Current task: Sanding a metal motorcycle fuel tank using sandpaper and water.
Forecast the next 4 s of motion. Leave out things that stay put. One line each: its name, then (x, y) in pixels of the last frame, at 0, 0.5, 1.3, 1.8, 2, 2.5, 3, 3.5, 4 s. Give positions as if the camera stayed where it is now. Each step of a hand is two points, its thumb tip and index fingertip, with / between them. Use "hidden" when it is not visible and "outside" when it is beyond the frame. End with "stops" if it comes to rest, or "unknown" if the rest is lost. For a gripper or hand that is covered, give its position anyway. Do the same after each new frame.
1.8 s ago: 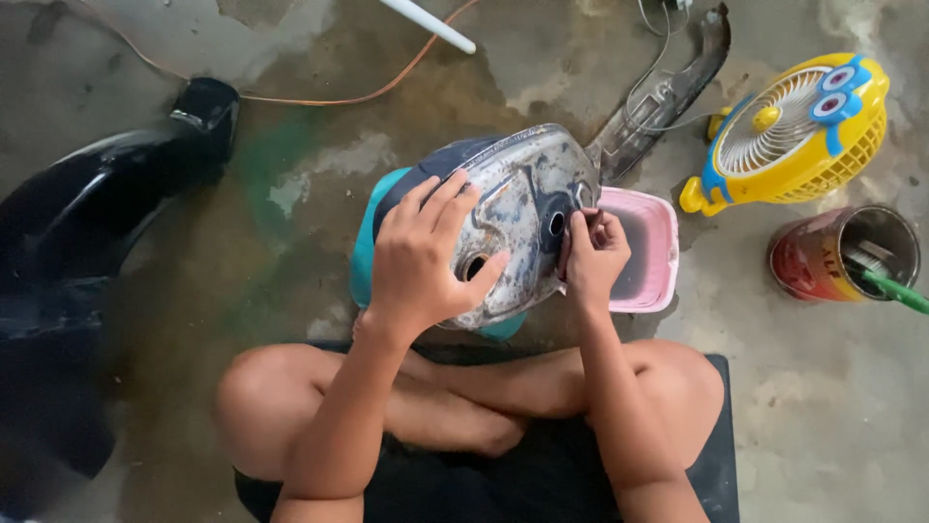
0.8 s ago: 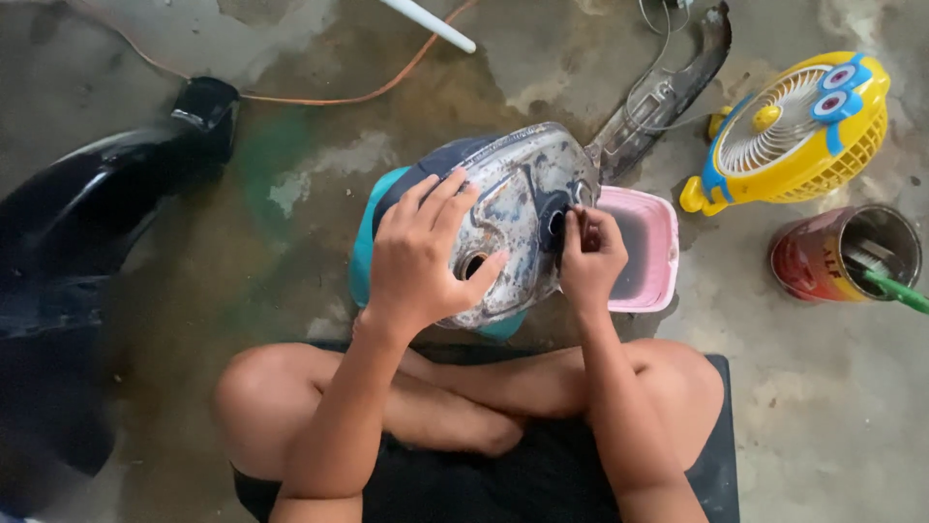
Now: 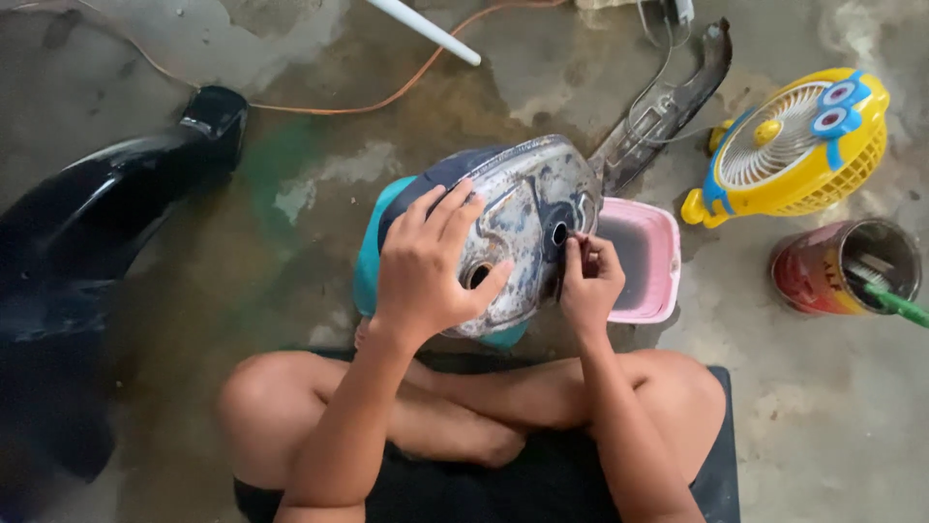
small dark piece of sandpaper: (585, 251) (586, 233) (575, 231) (580, 243) (563, 248) (562, 252) (569, 239) (572, 235) (565, 243)
right hand: (573, 240)/(576, 238) (572, 223)/(576, 218) (564, 224)/(570, 214) (578, 242)/(575, 221) (564, 246)/(557, 226) (555, 245)/(550, 234) (567, 239)/(564, 220) (571, 237)/(569, 214) (563, 240)/(559, 221)

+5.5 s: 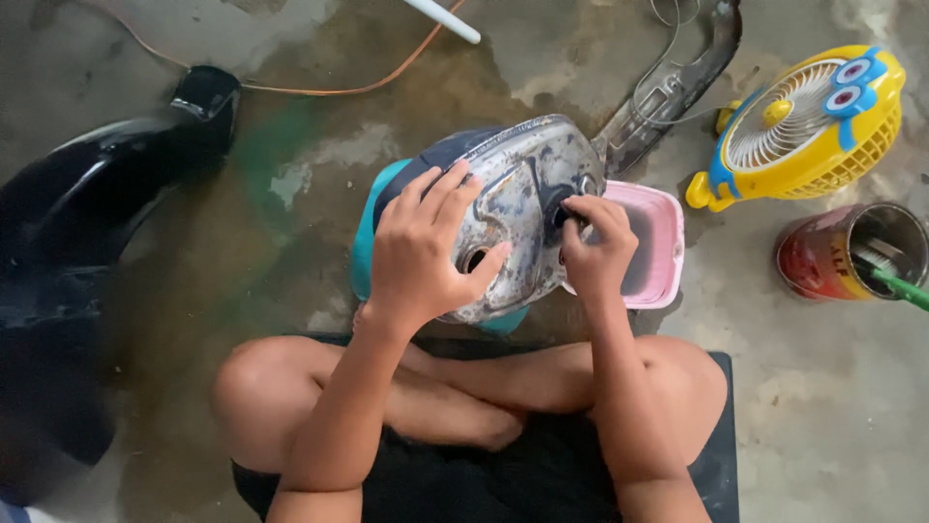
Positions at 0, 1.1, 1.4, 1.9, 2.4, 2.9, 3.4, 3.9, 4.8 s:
small dark piece of sandpaper: (572, 219) (565, 226) (567, 226) (562, 232) (568, 226) (636, 222) (627, 225) (627, 213) (563, 226)
right hand: (576, 219)/(573, 201) (566, 227)/(562, 209) (566, 222)/(560, 208) (557, 231)/(557, 211) (565, 224)/(562, 204) (629, 225)/(630, 216) (618, 223)/(620, 225) (629, 202)/(622, 210) (570, 232)/(561, 203)

